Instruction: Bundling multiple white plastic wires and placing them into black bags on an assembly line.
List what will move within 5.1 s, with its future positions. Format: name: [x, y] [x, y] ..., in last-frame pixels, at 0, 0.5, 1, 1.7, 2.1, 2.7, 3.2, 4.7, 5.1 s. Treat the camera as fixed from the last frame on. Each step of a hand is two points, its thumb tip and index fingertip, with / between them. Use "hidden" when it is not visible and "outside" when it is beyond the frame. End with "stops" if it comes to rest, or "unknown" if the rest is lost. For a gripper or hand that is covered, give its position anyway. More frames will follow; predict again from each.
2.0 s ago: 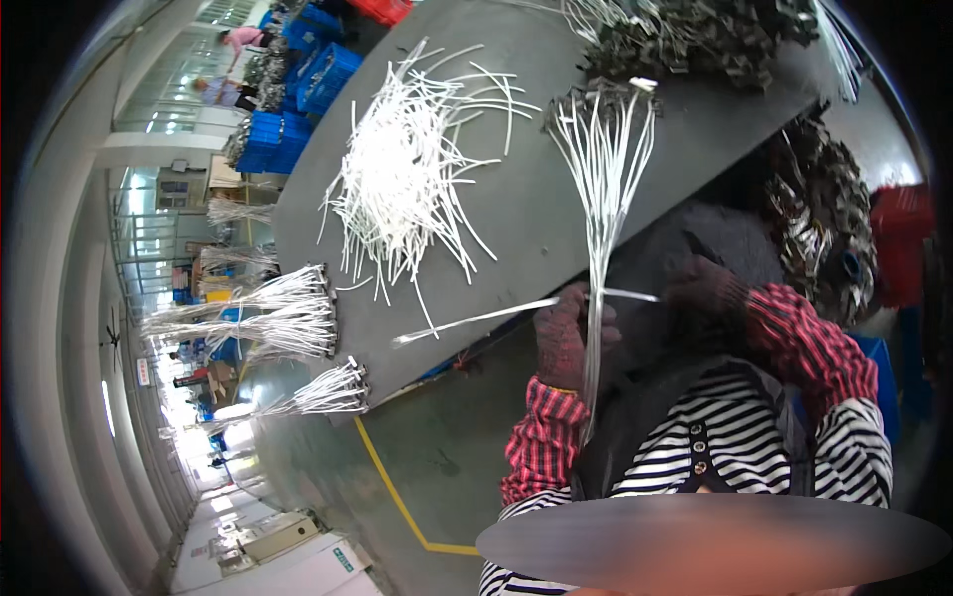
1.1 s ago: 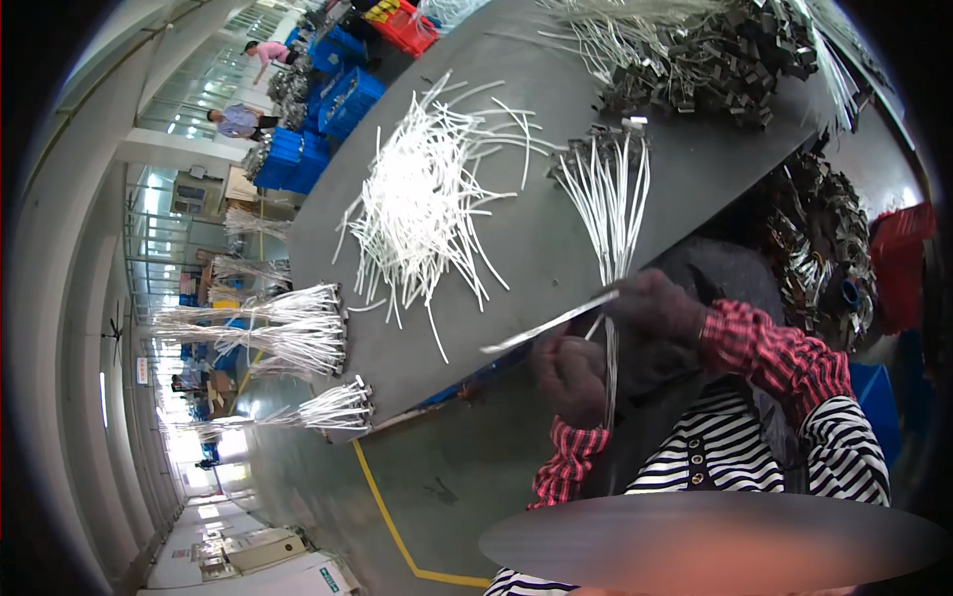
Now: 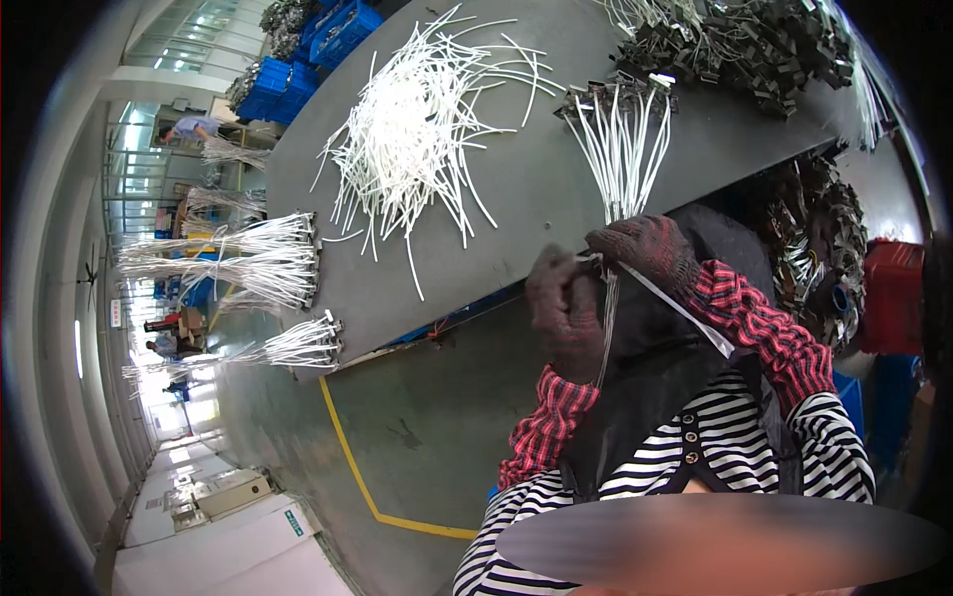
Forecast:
bundle of white sleeved wires with black capacitors: [619, 194] [628, 196] [628, 200] [626, 198] [626, 196] [629, 188] [626, 205] [300, 311] [306, 308]
white tying strip: [655, 292] [619, 275] [623, 286] hidden hidden hidden [609, 285] hidden hidden
left hand: [585, 277]/[569, 256] [566, 277]/[564, 272] [540, 275]/[555, 301] [601, 275]/[586, 243] [611, 278]/[607, 263] [602, 267]/[613, 263] [566, 276]/[564, 281] [232, 312]/[225, 298] [461, 187]/[394, 171]
right hand: [612, 261]/[590, 239] [653, 277]/[646, 270] [650, 271]/[662, 272] [627, 255]/[615, 251] [631, 270]/[616, 265] [627, 264]/[614, 249] [640, 283]/[646, 285] [632, 225]/[632, 219] [633, 194]/[632, 184]

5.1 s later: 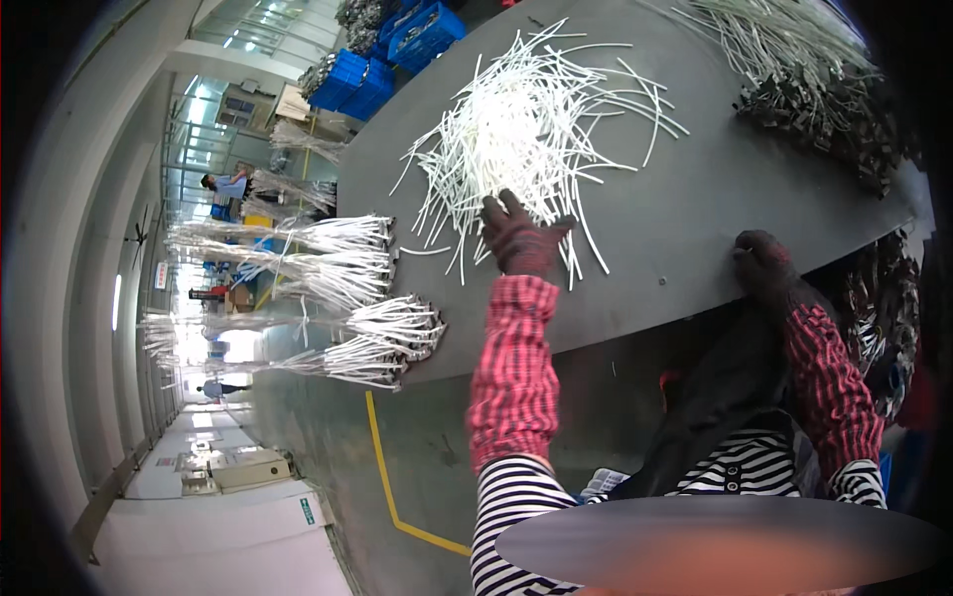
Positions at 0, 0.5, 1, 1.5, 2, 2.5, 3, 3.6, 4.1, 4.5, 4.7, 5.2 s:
handful of white sleeves: hidden hidden hidden hidden [531, 125] [528, 127] [598, 167] [641, 188] [689, 159] [660, 145] [664, 154] [634, 185]
left hand: [570, 221]/[497, 191] [544, 215]/[526, 207] [486, 172]/[463, 151] [483, 194]/[474, 186] [524, 145]/[524, 141] [530, 146]/[518, 136] [574, 138]/[576, 132] [659, 176]/[650, 167] [697, 186]/[686, 167] [689, 162]/[677, 151] [688, 162]/[685, 160] [636, 162]/[639, 162]
right hand: [742, 255]/[741, 244] [737, 264]/[740, 253] [735, 261]/[737, 250] [749, 249]/[746, 246] [708, 200]/[669, 140] [686, 147]/[661, 107] [647, 217]/[639, 190] [706, 243]/[710, 162] [677, 101]/[659, 78] [716, 104]/[699, 100] [704, 137]/[685, 127] [725, 213]/[718, 196]

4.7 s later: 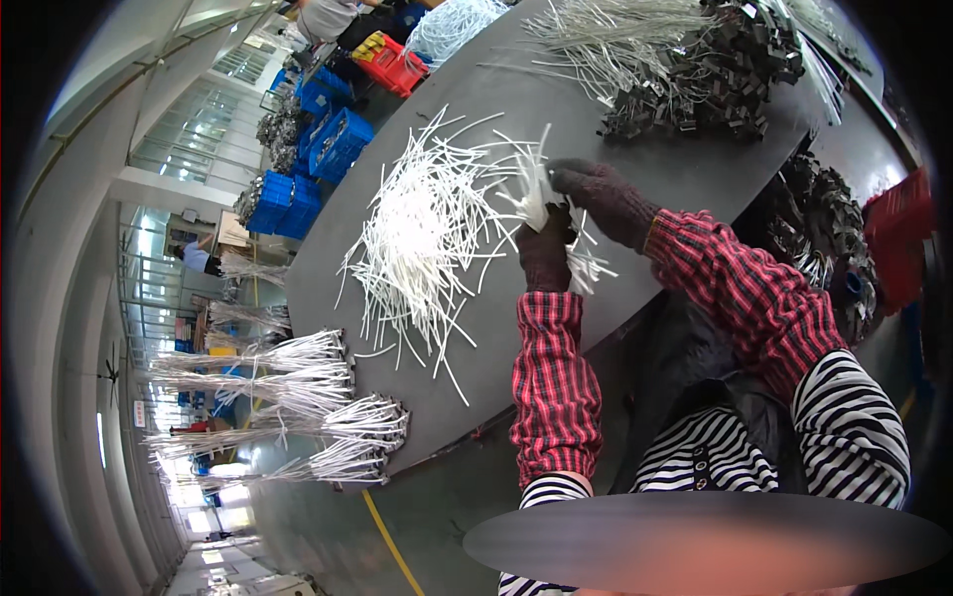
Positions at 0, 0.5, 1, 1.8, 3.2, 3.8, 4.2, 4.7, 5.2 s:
handful of white sleeves: [539, 206] [526, 241] [527, 254] [561, 234] [589, 229] [602, 244] [558, 235] [602, 227] [610, 213]
left hand: [560, 205]/[560, 203] [521, 222]/[526, 220] [507, 229]/[514, 230] [552, 209]/[548, 201] [612, 232]/[597, 211] [617, 254]/[606, 240] [569, 218]/[565, 210] [629, 210]/[641, 201] [638, 204]/[648, 200]
right hand: [562, 179]/[549, 176] [609, 233]/[601, 221] [651, 274]/[646, 262] [588, 246]/[562, 232] [562, 230]/[533, 212] [576, 233]/[551, 194] [623, 217]/[609, 188] [669, 188]/[656, 177] [679, 191]/[672, 179]

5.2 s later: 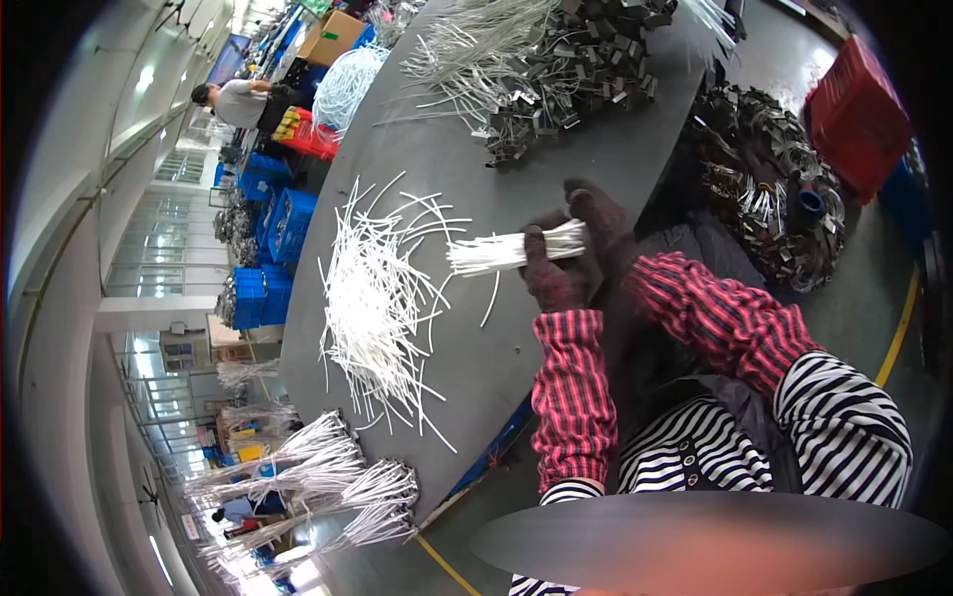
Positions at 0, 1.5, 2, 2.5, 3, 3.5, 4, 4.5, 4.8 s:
handful of white sleeves: [514, 249] [538, 230] [542, 248] [538, 234] [482, 266] [490, 267] [420, 305] [510, 259] [542, 244]
left hand: [536, 231]/[548, 221] [579, 260]/[561, 239] [562, 249]/[547, 235] [557, 243]/[546, 232] [523, 256]/[524, 246] [528, 261]/[539, 251] [442, 289]/[450, 275] [554, 255]/[560, 249] [594, 241]/[604, 239]
right hand: [578, 198]/[571, 185] [530, 268]/[521, 259] [565, 157]/[555, 135] [614, 156]/[606, 139] outside outside [639, 83]/[634, 69] [630, 164]/[626, 151] [637, 185]/[628, 175]

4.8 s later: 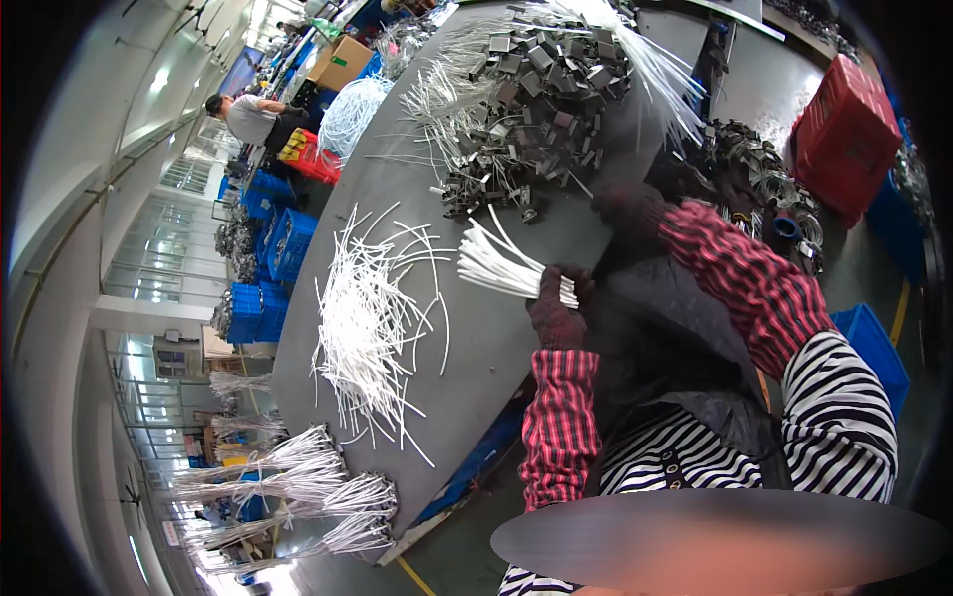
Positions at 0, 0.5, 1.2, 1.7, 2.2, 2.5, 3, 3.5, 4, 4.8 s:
handful of white sleeves: [514, 273] [566, 240] [488, 279] [503, 262] [492, 263] [559, 249] [496, 266] [537, 265] [470, 292] [464, 310]
black capacitor with wire leads: [578, 183] [649, 274] [619, 292] [460, 231] [472, 274] stops
black capacitor with wire leads: hidden hidden hidden hidden [555, 195] [640, 285] [629, 283] [593, 276] [507, 282] [478, 288]
left hand: [561, 270]/[571, 269] [615, 230]/[619, 238] [522, 261]/[537, 257] [555, 266]/[554, 265] [551, 272]/[546, 265] [595, 242]/[609, 248] [527, 250]/[541, 244] [575, 265]/[583, 259] [498, 280]/[513, 273] [502, 289]/[511, 280]
right hand: [606, 220]/[599, 210] [750, 353]/[752, 345] [821, 351]/[818, 345] [571, 275]/[557, 248] [577, 236]/[573, 226] [732, 349]/[728, 340] [817, 369]/[815, 361] [724, 316]/[720, 289] [612, 296]/[600, 270] [583, 303]/[573, 273]

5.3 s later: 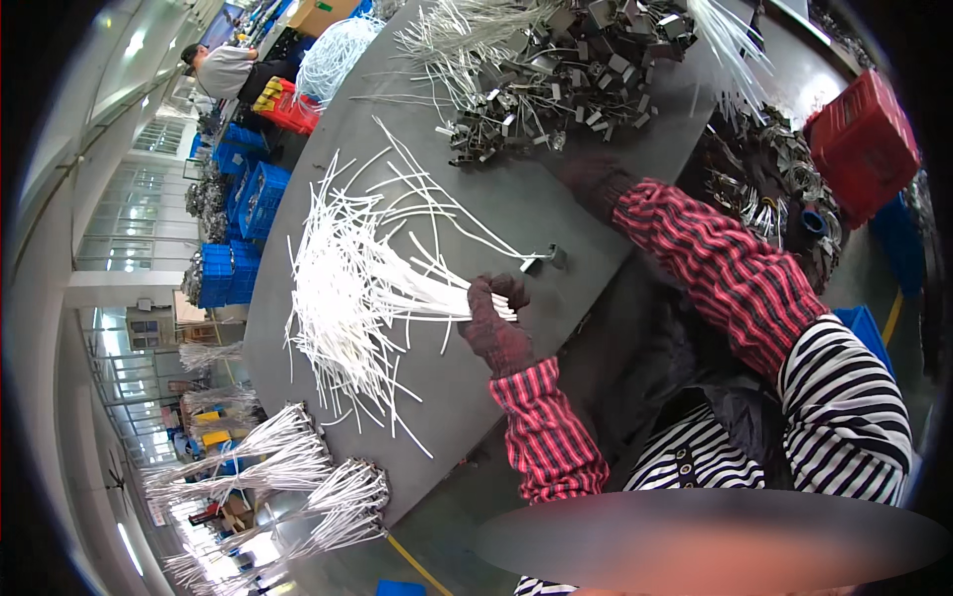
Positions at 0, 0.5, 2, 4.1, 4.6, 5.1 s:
handful of white sleeves: [436, 295] [533, 203] [518, 207] [531, 190] [500, 232] [604, 194]
black capacitor with wire leads: hidden [595, 184] hidden hidden hidden [532, 217]
black capacitor with wire leads: hidden hidden hidden hidden [616, 140] [686, 258]
left hand: [479, 282]/[488, 279] [594, 209]/[593, 207] [569, 229]/[570, 231] [546, 231]/[522, 220] [552, 229]/[552, 216] [657, 199]/[664, 205]
right hand: [554, 171]/[551, 154] [637, 274]/[615, 262] [596, 241]/[592, 214] [607, 218]/[595, 178] [646, 170]/[640, 157] [729, 345]/[722, 325]

